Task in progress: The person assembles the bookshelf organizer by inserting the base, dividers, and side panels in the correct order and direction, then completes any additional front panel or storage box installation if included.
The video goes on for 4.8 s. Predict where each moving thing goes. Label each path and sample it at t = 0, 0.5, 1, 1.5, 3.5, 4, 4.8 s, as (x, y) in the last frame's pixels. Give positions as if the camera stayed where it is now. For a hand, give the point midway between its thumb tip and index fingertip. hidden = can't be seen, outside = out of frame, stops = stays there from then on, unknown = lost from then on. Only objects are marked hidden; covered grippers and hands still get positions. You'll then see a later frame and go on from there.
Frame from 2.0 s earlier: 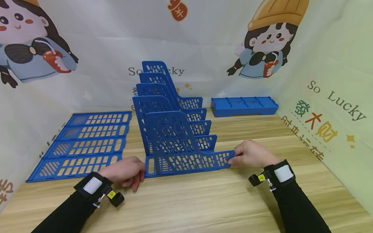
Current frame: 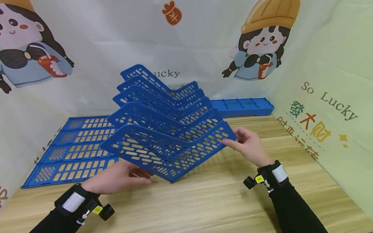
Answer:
blue L-shaped side panel: (166, 155) (185, 166) (202, 176) (218, 177) (269, 171) stops
blue organizer base with dividers: (169, 116) (185, 118) (196, 126) (206, 128) (239, 128) stops
flat blue slotted back panel: (84, 148) (84, 148) (84, 147) (98, 153) (137, 170) stops
left hand: (151, 169) (109, 153) (105, 153) (122, 164) (149, 171) stops
right hand: (219, 140) (228, 134) (229, 137) (242, 138) (187, 110) (185, 112) (178, 129)

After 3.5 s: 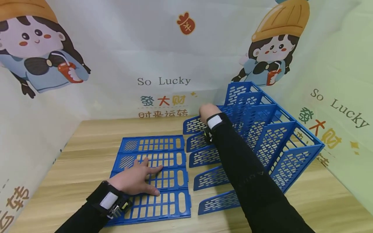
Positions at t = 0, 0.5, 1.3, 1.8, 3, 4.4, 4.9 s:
blue L-shaped side panel: (279, 177) (281, 177) (280, 179) (281, 179) (268, 195) (265, 194) (261, 190)
blue organizer base with dividers: (248, 133) (248, 134) (249, 134) (248, 134) (241, 133) (239, 133) (238, 133)
right hand: (197, 115) (194, 117) (188, 134) (188, 133) (186, 150) (184, 147) unknown

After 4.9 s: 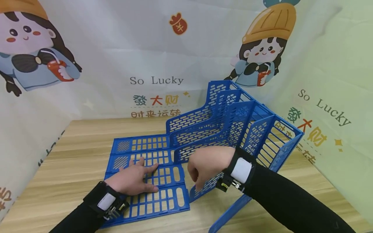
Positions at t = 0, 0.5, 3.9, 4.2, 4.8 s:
blue L-shaped side panel: (252, 186) (248, 182) (248, 176) (248, 174) (246, 178)
flat blue slotted back panel: (145, 173) (144, 174) (145, 174) (150, 170) (151, 169)

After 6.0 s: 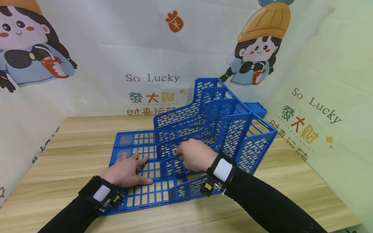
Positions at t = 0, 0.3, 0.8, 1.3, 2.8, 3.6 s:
blue L-shaped side panel: (230, 176) (229, 175) (224, 176) hidden (217, 181) (211, 182)
blue organizer base with dividers: (212, 132) (210, 132) (210, 132) hidden (206, 135) (203, 136)
left hand: (150, 165) (144, 165) (145, 165) (147, 165) (109, 181) (109, 184)
right hand: (175, 156) (176, 170) (180, 184) unknown

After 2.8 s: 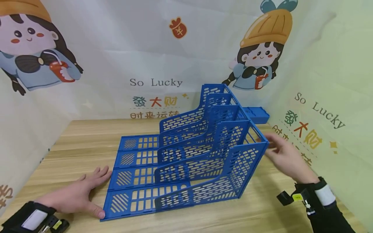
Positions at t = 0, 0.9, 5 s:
blue organizer base with dividers: (208, 139) (206, 140) (195, 142)
right hand: (242, 151) (221, 181) (224, 175)

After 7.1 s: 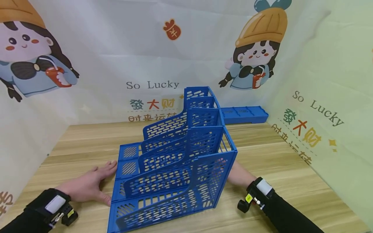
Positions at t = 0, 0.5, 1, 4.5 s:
blue L-shaped side panel: hidden hidden (188, 196) (206, 196)
flat blue slotted back panel: (152, 182) (152, 182) (152, 182) (166, 179)
left hand: (117, 178) (119, 180) (118, 177) (129, 197)

